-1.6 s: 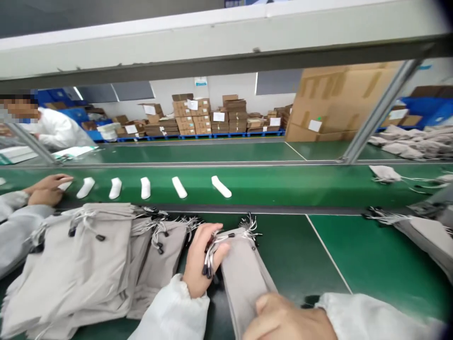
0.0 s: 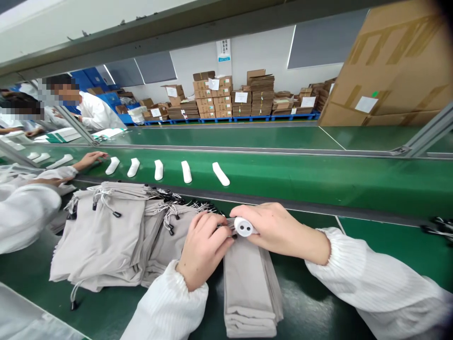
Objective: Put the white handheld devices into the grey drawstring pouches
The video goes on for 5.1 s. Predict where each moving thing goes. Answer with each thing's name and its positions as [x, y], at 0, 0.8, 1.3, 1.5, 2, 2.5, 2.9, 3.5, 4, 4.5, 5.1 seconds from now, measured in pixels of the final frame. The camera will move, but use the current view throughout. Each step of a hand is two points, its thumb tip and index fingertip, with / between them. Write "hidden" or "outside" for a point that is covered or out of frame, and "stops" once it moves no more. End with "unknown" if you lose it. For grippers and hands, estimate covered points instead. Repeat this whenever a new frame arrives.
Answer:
white handheld device: [243, 227] [249, 209] [274, 187] [272, 188] [270, 190] [269, 190] [276, 191] hidden hidden hidden hidden
white handheld device: [221, 174] [221, 174] [221, 174] [221, 174] [221, 174] [221, 174] [221, 174] [221, 174] [221, 174] [298, 174] [238, 201]
grey drawstring pouch: hidden hidden hidden hidden [238, 258] [238, 258] [241, 261] [249, 268] [334, 177] outside outside
left hand: [231, 237]/[231, 237] [227, 225]/[233, 233] [240, 234]/[238, 236] [231, 233]/[234, 240] [227, 221]/[232, 228] [228, 224]/[232, 231] [239, 228]/[241, 239] [233, 199]/[228, 203] [232, 222]/[236, 223] [229, 222]/[237, 229] [244, 208]/[236, 213]
right hand: [246, 225]/[235, 222] [250, 222]/[238, 205] [277, 176]/[284, 144] [274, 177]/[281, 146] [272, 178]/[276, 150] [271, 178]/[276, 152] [280, 177]/[294, 151] [257, 203]/[247, 204] [350, 133]/[347, 130] [303, 176]/[300, 169] [253, 194]/[240, 189]

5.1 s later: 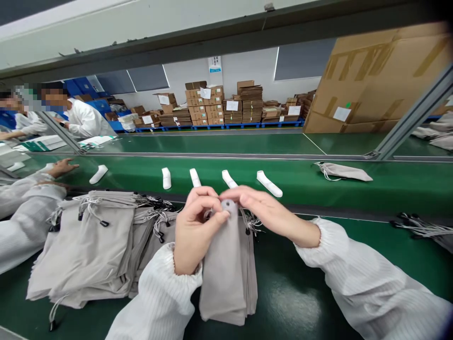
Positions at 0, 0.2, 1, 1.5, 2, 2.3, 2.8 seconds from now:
white handheld device: [269, 184] [274, 181] [280, 176] [262, 177] hidden hidden hidden
white handheld device: [229, 179] [229, 179] [229, 179] [229, 179] [229, 179] [229, 179] [278, 177]
grey drawstring pouch: [223, 264] [229, 247] [383, 171] stops
grey drawstring pouch: hidden hidden [227, 261] [229, 263] [225, 265] [270, 203] [322, 168]
left hand: [229, 211]/[223, 217] [211, 196]/[201, 200] [218, 221]/[222, 226] [233, 228]/[228, 235] [224, 201]/[215, 208] [222, 209]/[218, 203] [220, 220]/[224, 228]
right hand: [237, 198]/[226, 194] [254, 190]/[254, 187] [288, 183]/[285, 173] [261, 169]/[275, 143] [241, 203]/[239, 207] [303, 150]/[313, 145] [283, 183]/[282, 170]

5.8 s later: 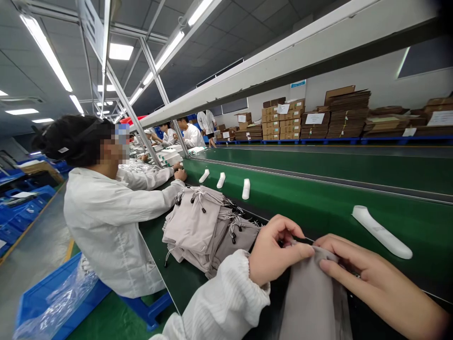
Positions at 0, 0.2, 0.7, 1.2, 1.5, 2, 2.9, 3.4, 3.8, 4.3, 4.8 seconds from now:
white handheld device: [381, 231] [381, 231] [381, 231] [381, 231] [381, 231] [381, 231] [373, 219] hidden hidden hidden hidden
white handheld device: [246, 189] [246, 189] [246, 189] [246, 189] [246, 189] [246, 189] [246, 189] [246, 189] [246, 189] [327, 206] [354, 224]
grey drawstring pouch: [310, 297] [317, 301] [385, 305] outside outside outside hidden hidden hidden hidden hidden
grey drawstring pouch: hidden hidden hidden hidden hidden [322, 292] [331, 309] [389, 269] outside outside outside
left hand: [321, 251]/[303, 241] [300, 239]/[297, 232] [259, 206]/[256, 194] [373, 253]/[385, 228] [373, 239]/[369, 251] [312, 246]/[316, 244] [328, 265]/[317, 266] [297, 220]/[284, 214] [301, 251]/[310, 249] [301, 246]/[305, 257] [322, 263]/[315, 263]

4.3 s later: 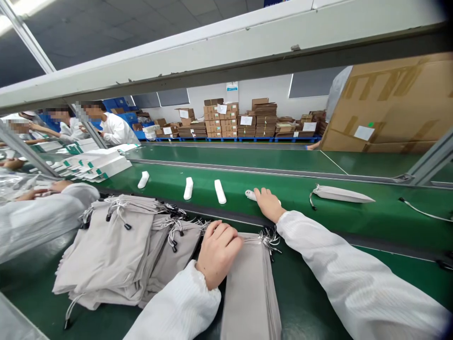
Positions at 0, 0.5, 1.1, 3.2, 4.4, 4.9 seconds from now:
white handheld device: [253, 195] [264, 209] hidden hidden hidden hidden
grey drawstring pouch: [246, 286] [247, 296] [265, 245] [365, 203] stops
grey drawstring pouch: hidden hidden hidden [249, 276] [236, 275] [282, 204]
left hand: [235, 237]/[239, 246] [249, 247]/[243, 250] [230, 227]/[227, 215] [241, 251]/[245, 243] [220, 224]/[212, 229] [232, 230]/[232, 226]
right hand: [263, 199]/[255, 190] [259, 207]/[271, 179] [306, 178]/[309, 178] [259, 182]/[256, 172] [254, 219]/[253, 216] [285, 166]/[287, 155]

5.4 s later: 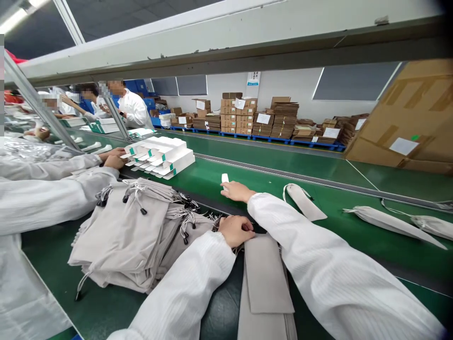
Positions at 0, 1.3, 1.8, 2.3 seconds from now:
white handheld device: [225, 181] [320, 193] hidden hidden
grey drawstring pouch: [268, 274] [284, 275] [286, 247] hidden
left hand: [255, 235]/[252, 232] [274, 225]/[272, 235] [246, 195]/[240, 201] [259, 263]/[271, 255]
right hand: [224, 193]/[224, 186] [303, 193]/[324, 156] [319, 200]/[321, 197] [331, 176]/[327, 161]

